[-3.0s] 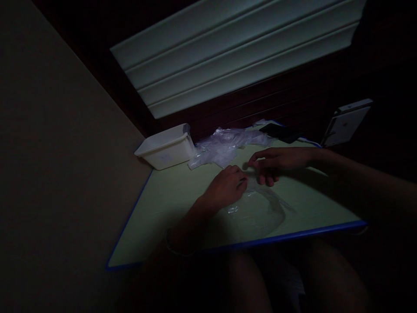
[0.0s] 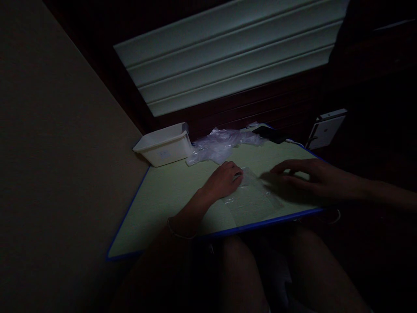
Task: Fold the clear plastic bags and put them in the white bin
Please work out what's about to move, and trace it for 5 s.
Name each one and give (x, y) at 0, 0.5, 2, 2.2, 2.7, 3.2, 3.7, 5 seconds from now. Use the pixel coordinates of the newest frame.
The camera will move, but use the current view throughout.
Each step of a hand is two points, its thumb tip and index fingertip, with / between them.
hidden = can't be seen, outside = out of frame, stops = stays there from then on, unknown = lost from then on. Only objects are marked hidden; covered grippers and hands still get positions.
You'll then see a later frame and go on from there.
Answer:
clear plastic bag: (251, 197) (238, 191) (236, 183) (235, 179) (236, 176) (235, 171) stops
left hand: (242, 177)/(244, 175) (241, 179)/(241, 165) (229, 163)/(229, 168) (227, 161)/(227, 164) (225, 167)/(224, 169) (223, 161)/(222, 162) (224, 163)/(224, 162) (222, 168)/(222, 155)
right hand: (283, 181)/(270, 174) (242, 169)/(245, 169) (236, 163)/(237, 166) (237, 163)/(238, 167) (238, 158)/(238, 161) (237, 158)/(236, 160) (240, 161)/(234, 157) unknown

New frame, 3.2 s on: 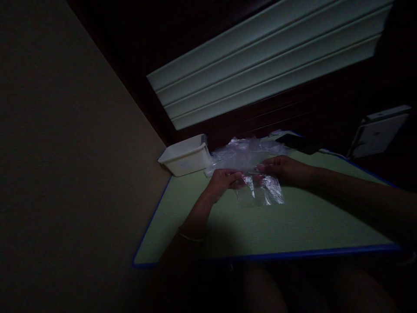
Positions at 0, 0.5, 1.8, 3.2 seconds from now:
clear plastic bag: (257, 185) (257, 183) (256, 182) (253, 176)
left hand: (243, 173)/(242, 175) (245, 176)/(244, 174) (243, 182)/(242, 167) (236, 170)/(232, 172)

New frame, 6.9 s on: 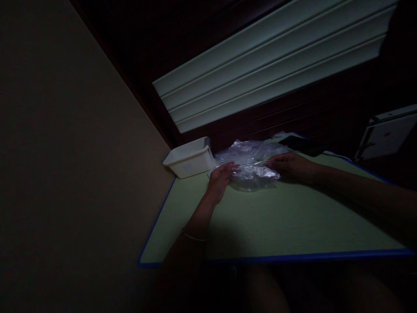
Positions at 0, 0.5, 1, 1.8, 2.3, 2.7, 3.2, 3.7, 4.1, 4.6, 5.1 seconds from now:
clear plastic bag: (254, 176) (254, 175) (253, 172) (253, 176) (257, 173) (262, 171) (263, 173) (263, 179) (264, 181) (265, 196) (266, 184)
left hand: (231, 166)/(234, 164) (235, 168)/(237, 168) (240, 172)/(240, 174) (239, 171)/(238, 173) (244, 173)/(243, 175) (249, 172)/(248, 174) (251, 173)/(251, 174) (249, 173)/(248, 174) (246, 169)/(249, 170) (256, 173)/(267, 187) (244, 170)/(254, 184)
right hand: (267, 165)/(266, 168) (266, 163)/(266, 167) (265, 166)/(270, 171) (265, 169)/(268, 173) (268, 156)/(269, 165) (276, 146)/(282, 163) (278, 147)/(282, 162) (273, 151)/(280, 165) (271, 153)/(277, 167) (264, 163)/(271, 177) (270, 153)/(274, 167)

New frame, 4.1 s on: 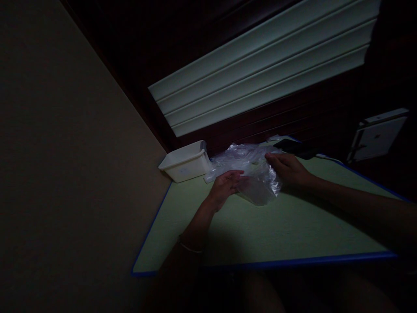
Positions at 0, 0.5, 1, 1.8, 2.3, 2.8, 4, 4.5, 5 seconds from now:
clear plastic bag: (259, 184) (260, 200) (261, 188) (267, 195) (269, 196) (249, 179) (254, 181) (254, 182) (254, 178)
left hand: (240, 173)/(244, 174) (250, 177)/(262, 190) (239, 174)/(249, 188) (243, 174)/(249, 182) (262, 189)/(267, 192) (244, 171)/(247, 171) (243, 176)/(241, 173) (238, 175)/(239, 172) (250, 178)/(249, 180)
right hand: (265, 156)/(271, 170) (258, 167)/(266, 180) (264, 157)/(268, 171) (261, 163)/(273, 176) (260, 159)/(267, 175) (257, 169)/(256, 173) (259, 169)/(259, 170) (264, 170)/(259, 174) (260, 166)/(255, 163)

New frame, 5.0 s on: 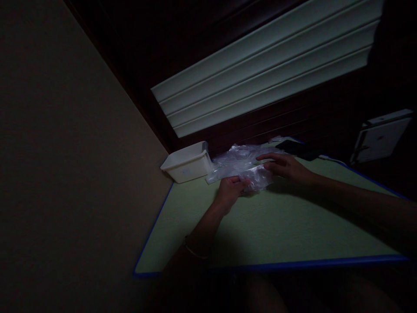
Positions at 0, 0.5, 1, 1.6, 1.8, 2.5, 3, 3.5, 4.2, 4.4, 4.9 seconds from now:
clear plastic bag: (256, 179) (255, 177) (259, 180) (262, 191) (264, 187) (247, 164) (247, 165) (250, 167) (251, 171) (252, 173) (256, 176)
left hand: (253, 179)/(252, 181) (251, 178)/(250, 181) (255, 179)/(253, 177) (260, 185)/(263, 191) (259, 184)/(263, 192) (243, 170)/(249, 170) (243, 170)/(248, 169) (249, 173)/(253, 170) (252, 178)/(262, 179) (254, 179)/(264, 180) (262, 185)/(271, 185)
right hand: (263, 167)/(257, 163) (264, 157)/(264, 165) (260, 164)/(262, 172) (258, 174)/(261, 182) (260, 168)/(262, 175) (267, 161)/(259, 144) (261, 173)/(252, 151) (259, 181)/(246, 160) (261, 177)/(248, 161) (261, 180)/(246, 170) (263, 174)/(248, 166)

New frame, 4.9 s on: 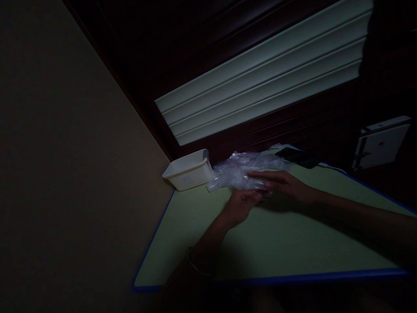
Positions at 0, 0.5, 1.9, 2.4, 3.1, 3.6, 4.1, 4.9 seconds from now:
clear plastic bag: (256, 184) (259, 184) (262, 188) (263, 197) (257, 189) stops
left hand: (263, 194)/(272, 194) (266, 197)/(273, 194) (254, 190)/(257, 202) (255, 190)/(255, 195) (249, 183)/(249, 187) (250, 186)/(250, 191) (248, 186)/(249, 191) (245, 187)/(248, 185)
right hand: (263, 183)/(249, 174) (267, 175)/(252, 167) (261, 176)/(266, 184) (259, 184)/(262, 191) (258, 183)/(265, 191) (259, 183)/(265, 190) (259, 181)/(262, 188) (264, 181)/(260, 181)

